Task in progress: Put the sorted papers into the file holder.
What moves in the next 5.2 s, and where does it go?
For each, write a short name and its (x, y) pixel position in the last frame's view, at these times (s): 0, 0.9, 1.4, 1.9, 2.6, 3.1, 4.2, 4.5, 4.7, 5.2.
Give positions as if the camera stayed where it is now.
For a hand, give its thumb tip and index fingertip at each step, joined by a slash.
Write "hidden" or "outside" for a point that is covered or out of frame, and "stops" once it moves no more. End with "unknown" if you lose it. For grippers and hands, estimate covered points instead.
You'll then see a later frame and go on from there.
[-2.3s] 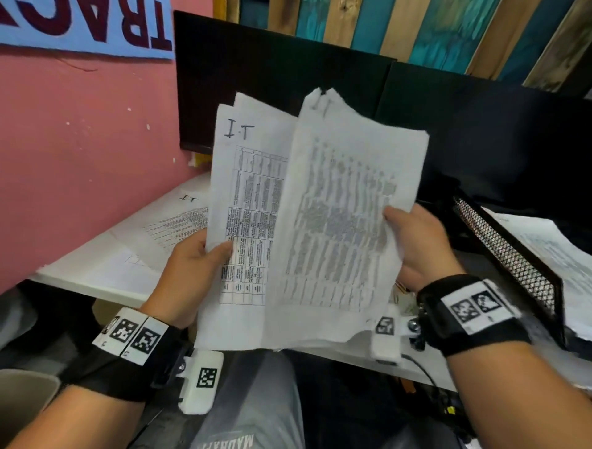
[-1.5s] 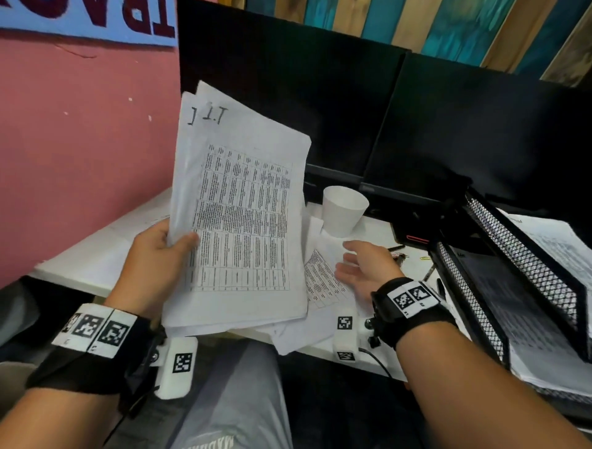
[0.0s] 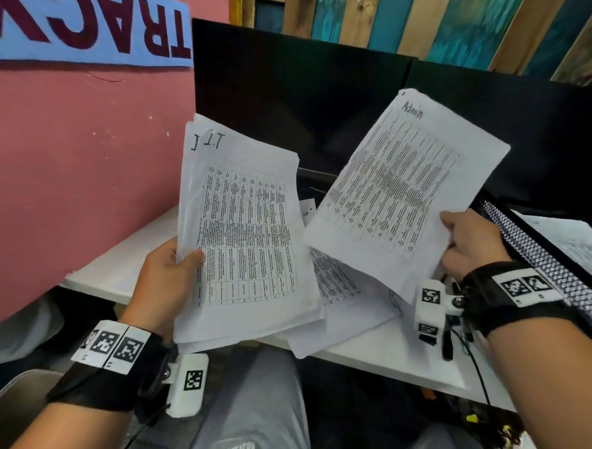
stack of printed papers: (245, 236) (270, 244) (243, 229) (238, 231) (248, 239) (297, 204) (247, 172) (316, 227) (374, 261) (488, 305)
sheet marked Admin: (405, 190) (276, 240) (248, 224) (241, 226) (246, 221) (228, 160) hidden hidden hidden hidden
sheet marked ADMIN in capitals: (342, 292) (342, 292) (342, 292) (332, 268) (329, 203) (304, 191) (265, 176) (351, 235) (408, 266) (514, 300)
left hand: (198, 249)/(209, 241) (226, 255)/(240, 237) (200, 245)/(214, 229) (193, 246)/(206, 230) (224, 251)/(242, 233) (235, 245)/(246, 220) (254, 233)/(261, 215) (324, 273)/(322, 280) (311, 296)/(323, 313) (308, 299)/(319, 303)
right hand: (440, 219)/(434, 213) (334, 236)/(342, 229) (340, 285)/(360, 257) (369, 266)/(367, 268) (375, 245)/(365, 239) (344, 245)/(342, 221) (370, 251)/(385, 250) (390, 288)/(379, 276) (441, 315)/(433, 309) outside/(574, 379)

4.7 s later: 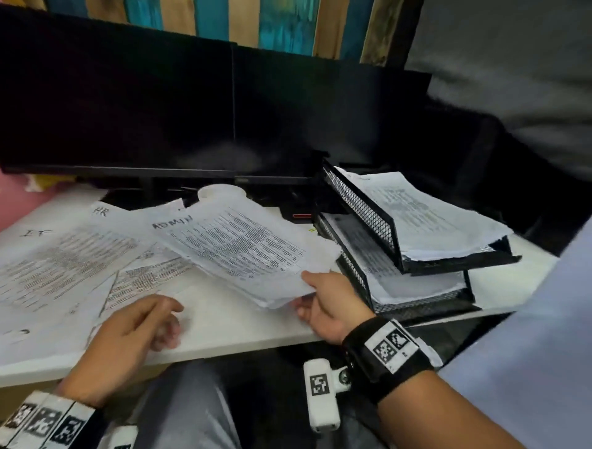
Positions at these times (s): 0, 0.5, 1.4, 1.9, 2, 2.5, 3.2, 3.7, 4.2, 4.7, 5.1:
stack of printed papers: (245, 245) (345, 255) (366, 258) (368, 252) stops
sheet marked ADMIN in capitals: (245, 243) (344, 246) (367, 252) (368, 249) (368, 249) hidden hidden hidden hidden hidden hidden
sheet marked Task List: (159, 222) (159, 222) (159, 222) (159, 222) (159, 222) (159, 222) (159, 222) (193, 189) (176, 268) (199, 223) (206, 233)
sheet marked HR: (65, 264) (65, 264) (65, 264) (65, 264) (65, 264) (65, 264) (65, 264) (65, 264) (65, 264) (83, 267) (90, 221)
left hand: (169, 301)/(184, 314) (177, 304)/(187, 304) (172, 304)/(182, 305) (181, 301)/(190, 304) (180, 301)/(189, 305) (90, 293)/(89, 287) (57, 339)/(53, 313) (56, 326)/(52, 312) (45, 339)/(41, 312) (10, 321)/(27, 317) outside
right hand: (300, 277)/(293, 274) (410, 295)/(398, 292) (431, 280)/(425, 274) (355, 282)/(346, 279) (320, 285)/(309, 280) (170, 255)/(174, 244) (186, 248)/(185, 250) (238, 168)/(238, 163) (206, 240)/(196, 237) (221, 230)/(209, 219) (224, 252)/(223, 245)

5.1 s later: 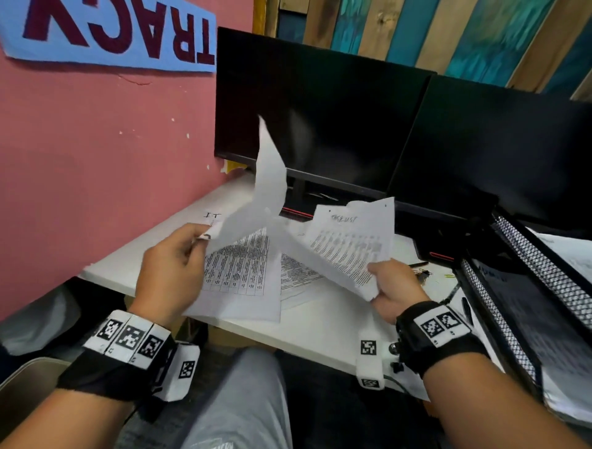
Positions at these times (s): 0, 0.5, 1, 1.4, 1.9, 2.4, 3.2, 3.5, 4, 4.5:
sheet marked Task List: (347, 245) (308, 339) (301, 252) (322, 239) (312, 251) (304, 357) (349, 224) (328, 226) (341, 219) hidden
sheet marked HR: (264, 208) (305, 278) (328, 272) (379, 241) (367, 254) hidden hidden hidden hidden hidden
sheet marked IT: (239, 268) (239, 268) (239, 268) (229, 266) (231, 256) (310, 270) (411, 241) (388, 248) (399, 241) (351, 267)
unlabelled printed sheet: (298, 276) (298, 276) (298, 276) (298, 276) (298, 276) (298, 276) (270, 268) (265, 272) (257, 236) (293, 238)
left hand: (203, 240)/(217, 239) (278, 310)/(299, 311) (306, 304)/(313, 299) (246, 334)/(264, 289) (224, 263)/(200, 284) (294, 306)/(313, 302) (254, 319)/(264, 301) (249, 298)/(244, 300) (192, 237)/(200, 247) (287, 283)/(308, 273)
right hand: (366, 271)/(362, 263) (354, 247)/(331, 257) (345, 285)/(338, 272) (397, 259)/(396, 240) (390, 270)/(386, 249) (359, 251)/(340, 257) (441, 256)/(434, 238) (421, 260)/(415, 238) (425, 256)/(418, 248) (364, 261)/(353, 256)

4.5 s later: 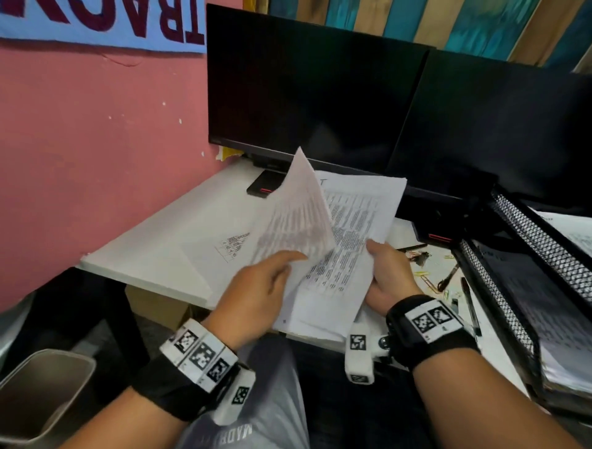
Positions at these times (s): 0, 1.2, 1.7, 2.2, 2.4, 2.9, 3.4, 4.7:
sheet marked IT: (352, 245) (393, 167) hidden hidden hidden hidden hidden hidden
unlabelled printed sheet: (291, 222) (375, 227) (323, 269) hidden hidden hidden hidden hidden
sheet marked I.T: (222, 252) (254, 217) (307, 227) (284, 256) (291, 242) (282, 189) (326, 165) (299, 188)
left hand: (287, 266)/(307, 255) (191, 221)/(205, 227) (273, 264)/(296, 248) (306, 291)/(320, 301) (290, 272)/(298, 264) (233, 220)/(235, 200) (267, 181)/(252, 157) (279, 215)/(284, 230)
right hand: (364, 243)/(353, 238) (411, 248)/(409, 238) (346, 262)/(339, 249) (317, 269)/(310, 251) (329, 271)/(310, 249) (329, 224)/(324, 200) (363, 192)/(381, 168) (354, 255)/(349, 245)

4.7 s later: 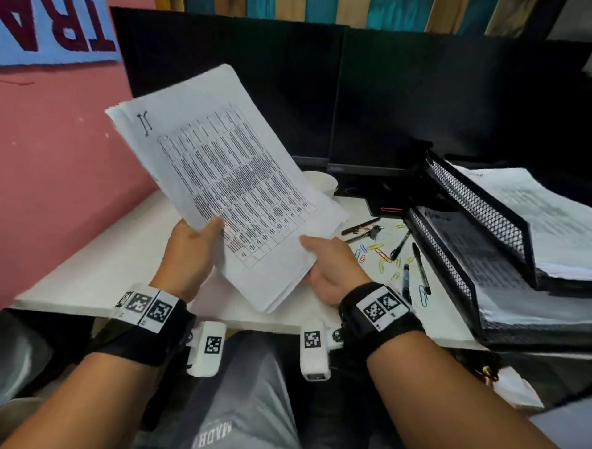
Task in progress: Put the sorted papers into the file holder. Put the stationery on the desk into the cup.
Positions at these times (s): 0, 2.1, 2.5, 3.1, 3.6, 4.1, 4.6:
sheet marked I.T: (231, 185) (471, 265) (473, 249) stops
white cup: (321, 184) (321, 184) (321, 184) (310, 194) (294, 226) (303, 253) (301, 240)
right hand: (301, 241)/(296, 233) (578, 314)/(580, 304) (388, 254)/(383, 262) (313, 206)/(315, 194) (304, 227)/(314, 230) (343, 253)/(327, 233) (363, 268)/(370, 263)

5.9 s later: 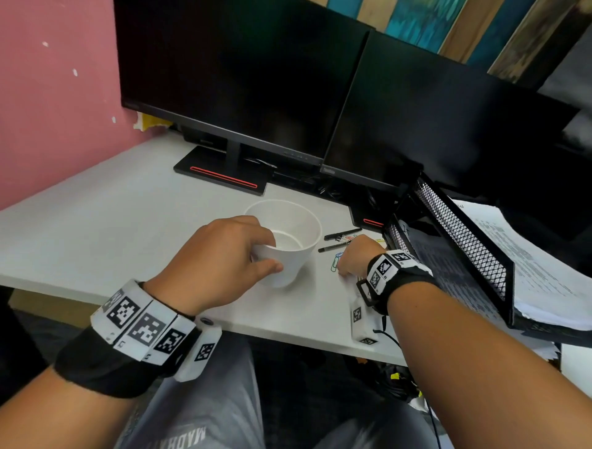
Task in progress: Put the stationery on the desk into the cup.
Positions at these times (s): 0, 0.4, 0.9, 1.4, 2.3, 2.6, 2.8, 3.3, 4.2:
white cup: (284, 241) (287, 245) (292, 253) (282, 245) (279, 245) (285, 250) (288, 252) (289, 254) (297, 261)
green paper clip: (335, 263) (335, 263) (335, 263) (335, 263) (335, 263) (335, 263) (318, 266) (315, 270) (302, 244)
left hand: (282, 263)/(274, 252) (285, 268)/(277, 256) (287, 272)/(282, 256) (278, 263)/(273, 250) (274, 262)/(269, 247) (281, 269)/(276, 253) (284, 271)/(280, 256) (284, 273)/(280, 258) (293, 278)/(289, 259)
right hand: (343, 269)/(352, 263) (341, 278)/(348, 267) (338, 203)/(339, 196) (332, 192)/(320, 190) (340, 245)/(338, 245) (327, 254)/(339, 267) (320, 272)/(331, 270) (319, 273)/(321, 263) (304, 216)/(298, 224)

